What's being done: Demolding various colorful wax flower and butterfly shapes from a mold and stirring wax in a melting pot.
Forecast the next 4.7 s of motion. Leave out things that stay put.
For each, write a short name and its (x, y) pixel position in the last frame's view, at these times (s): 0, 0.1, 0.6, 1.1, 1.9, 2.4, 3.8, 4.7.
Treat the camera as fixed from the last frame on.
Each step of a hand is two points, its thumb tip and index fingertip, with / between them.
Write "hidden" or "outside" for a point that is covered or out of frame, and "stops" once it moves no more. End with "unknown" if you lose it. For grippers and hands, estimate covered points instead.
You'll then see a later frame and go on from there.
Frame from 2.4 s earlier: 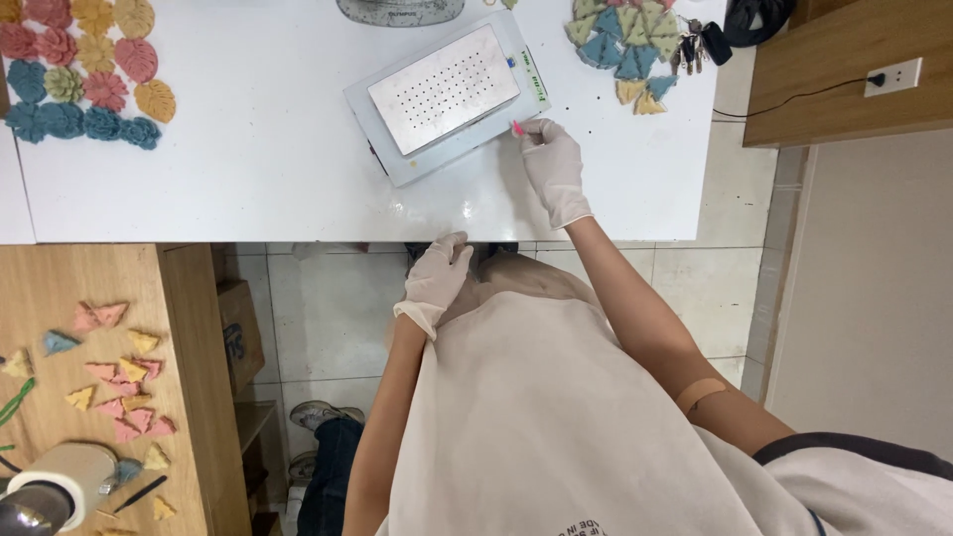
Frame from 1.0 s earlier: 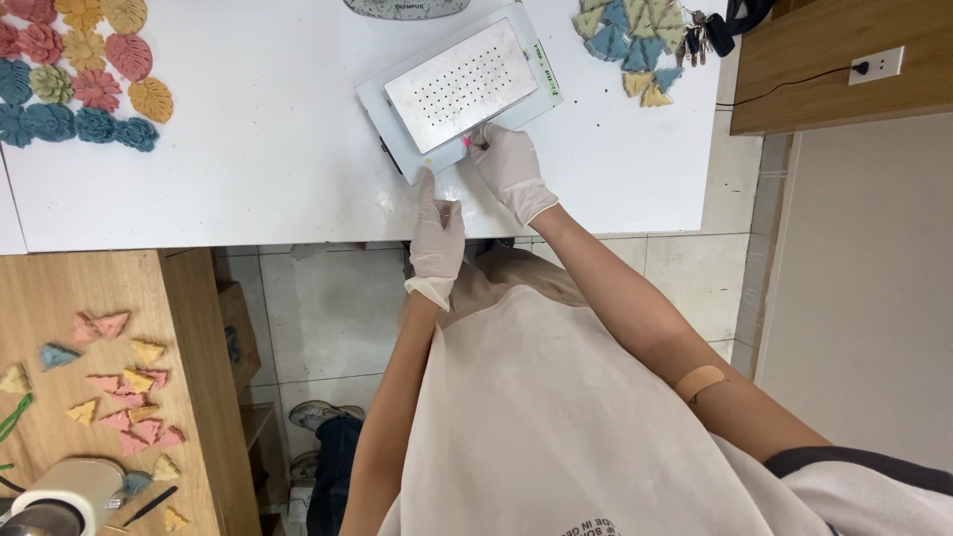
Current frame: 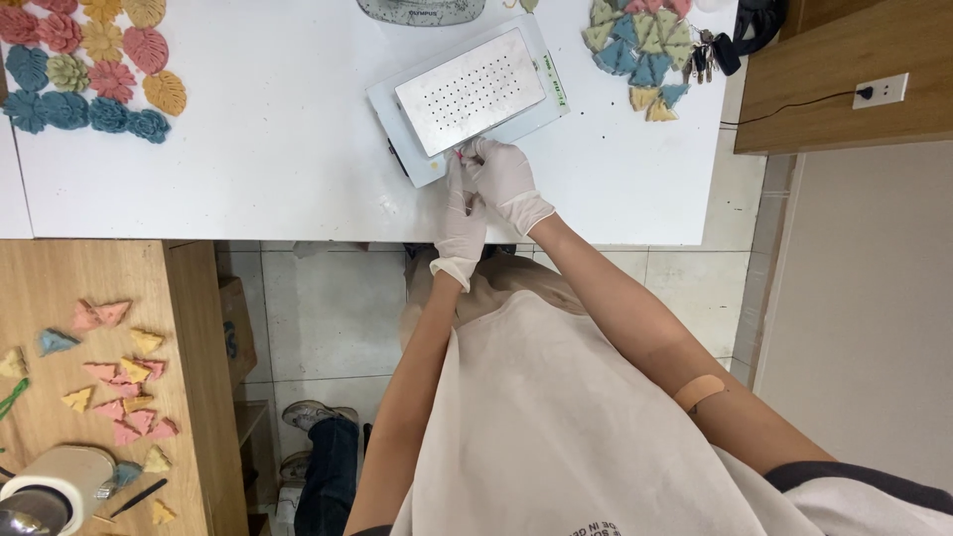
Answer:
small pink scraper tool: (460, 155) (461, 154) hidden hidden outside outside (560, 139) (535, 115)
left hand: (477, 197)/(451, 153) (480, 195)/(449, 150) (506, 170)/(468, 107) outside outside outside outside (442, 227)/(431, 206)
right hand: (468, 161)/(470, 155) (464, 158)/(467, 154) (494, 126)/(490, 123) outside outside outside (567, 145)/(562, 143) (538, 115)/(540, 116)

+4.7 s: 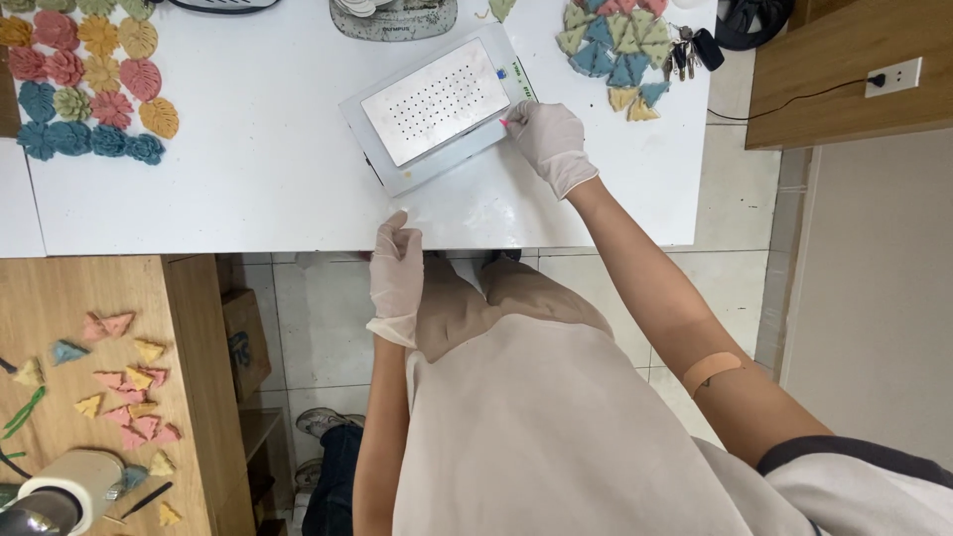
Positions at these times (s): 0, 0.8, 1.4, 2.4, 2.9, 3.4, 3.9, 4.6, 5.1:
small pink scraper tool: (506, 122) (464, 141) (439, 158) (425, 169) (422, 75) outside outside outside outside
left hand: (416, 236)/(406, 216) (426, 221)/(411, 204) (449, 206)/(401, 165) (447, 202)/(413, 162) (456, 205)/(410, 162) outside outside outside outside
right hand: (509, 122)/(512, 123) (465, 146)/(471, 147) (441, 160)/(447, 160) (426, 169)/(430, 169) (423, 169)/(422, 169) outside outside outside outside

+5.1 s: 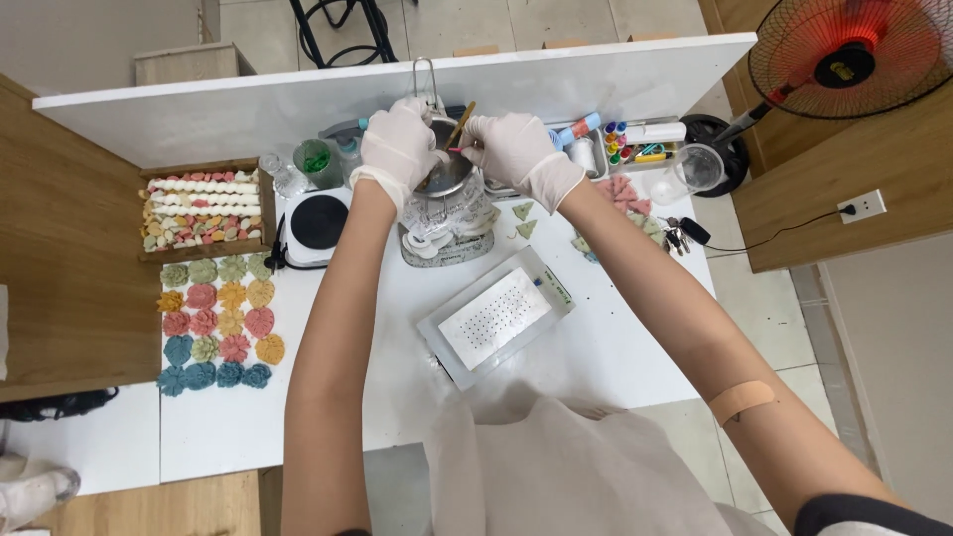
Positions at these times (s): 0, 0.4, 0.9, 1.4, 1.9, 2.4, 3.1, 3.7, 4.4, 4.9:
small pink scraper tool: (454, 150) (551, 199) (514, 343) (496, 340) (478, 343) (490, 342) (487, 345) stops
left hand: (440, 158)/(424, 125) (442, 161)/(415, 153) (458, 380)/(438, 365) (486, 382)/(457, 352) (484, 386)/(460, 348) (481, 390)/(463, 349) stops
right hand: (464, 153)/(472, 146) (557, 209)/(559, 206) (519, 344)/(521, 339) (494, 338)/(501, 338) (479, 344)/(483, 345) (499, 348)/(499, 343) (488, 342)/(494, 344) stops

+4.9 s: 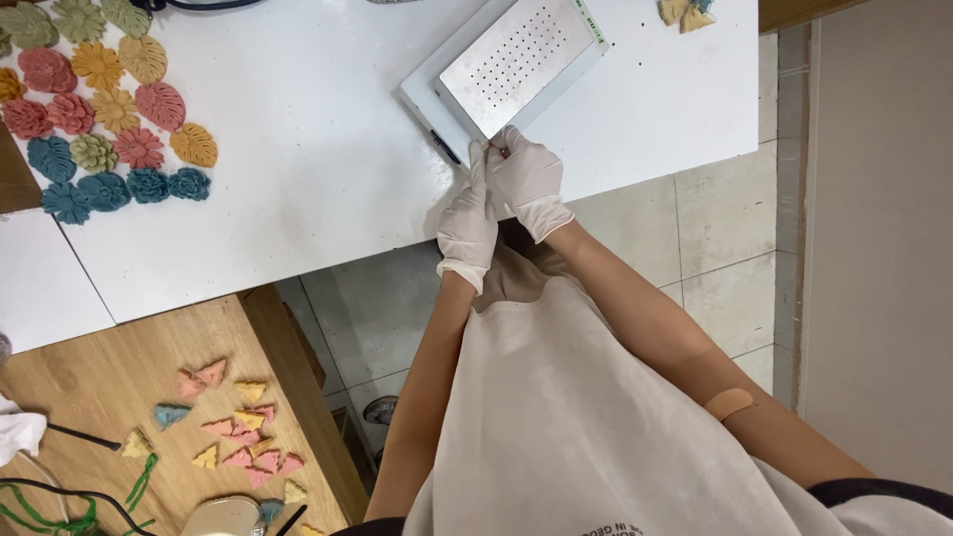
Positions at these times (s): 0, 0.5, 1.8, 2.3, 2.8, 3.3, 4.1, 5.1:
small pink scraper tool: (494, 147) (499, 148) (499, 147) (496, 152) (496, 151) (494, 151) (492, 141) outside
left hand: (487, 196)/(471, 148) (486, 198)/(467, 147) (483, 196)/(469, 146) (483, 196)/(470, 146) (484, 195)/(472, 145) (484, 194)/(468, 146) (486, 188)/(463, 143) (483, 92)/(431, 37)
right hand: (494, 146)/(497, 146) (497, 144)/(499, 145) (497, 147)/(498, 142) (491, 150)/(494, 148) (492, 147)/(494, 148) (484, 150)/(488, 147) (506, 146)/(493, 139) outside

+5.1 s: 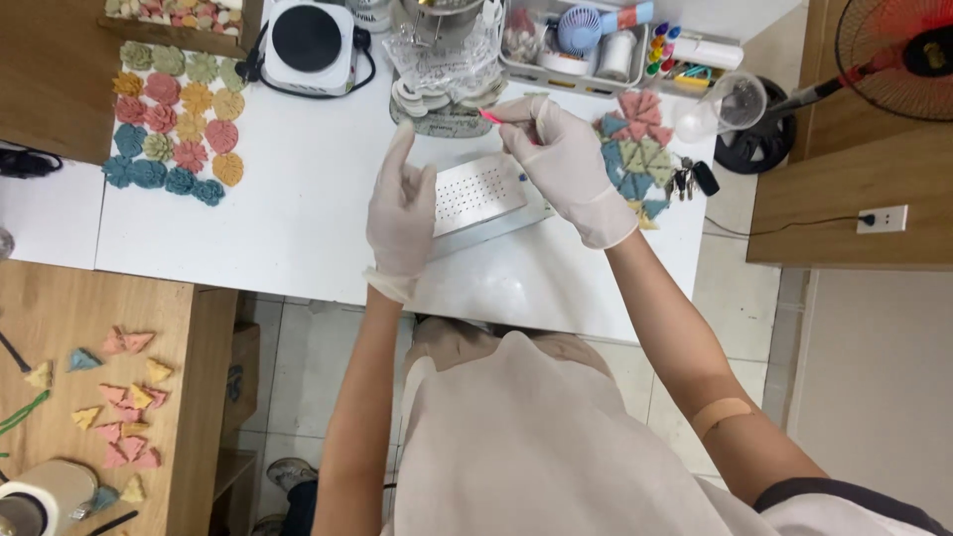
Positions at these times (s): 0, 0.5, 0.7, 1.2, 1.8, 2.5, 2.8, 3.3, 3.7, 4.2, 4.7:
small pink scraper tool: (490, 116) outside outside outside outside outside outside (522, 17) (524, 178) (504, 223) (467, 222)
left hand: (428, 176)/(401, 130) outside outside outside outside outside outside outside (310, 116)/(353, 82) (421, 244)/(407, 232) (438, 250)/(411, 219)
right hand: (506, 130)/(496, 115) outside outside outside outside outside outside (530, 26)/(541, 9) (525, 188)/(531, 183) (506, 223)/(511, 223) (474, 227)/(475, 222)

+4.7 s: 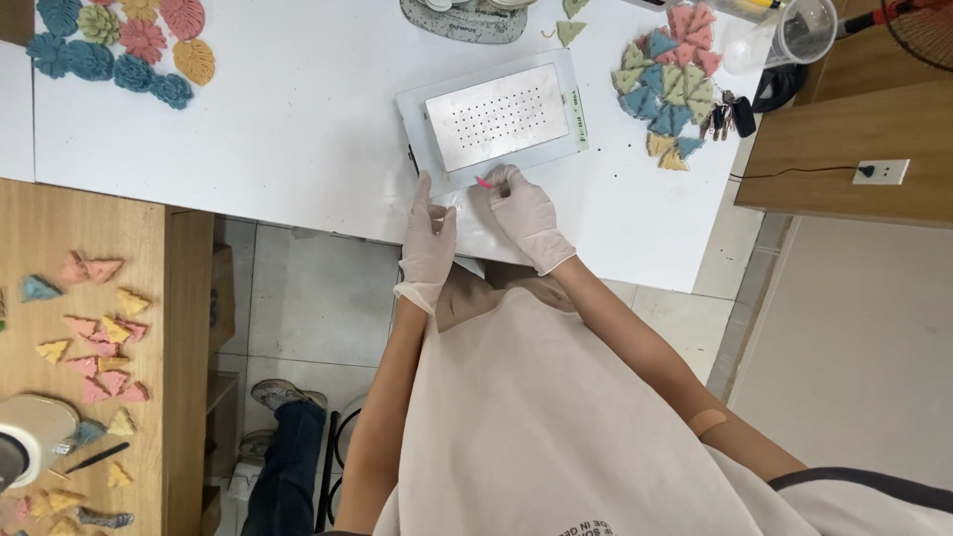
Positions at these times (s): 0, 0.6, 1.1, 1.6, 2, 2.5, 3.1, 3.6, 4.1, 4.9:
small pink scraper tool: (484, 183) (469, 169) (472, 169) (473, 168) (487, 170) (484, 173) (478, 169) (477, 177) (486, 65) outside
left hand: (452, 215)/(422, 176) (459, 216)/(441, 160) (457, 219)/(446, 160) (457, 222)/(447, 161) (460, 219)/(453, 162) (462, 221)/(455, 163) (456, 212)/(444, 152) (464, 215)/(459, 159) (458, 203)/(451, 165) outside
right hand: (491, 190)/(492, 183) (474, 172)/(477, 171) (476, 172)/(479, 174) (478, 171)/(481, 172) (481, 168)/(484, 170) (483, 171)/(485, 176) (482, 169)/(484, 172) (472, 169)/(475, 175) (453, 175)/(455, 183) outside

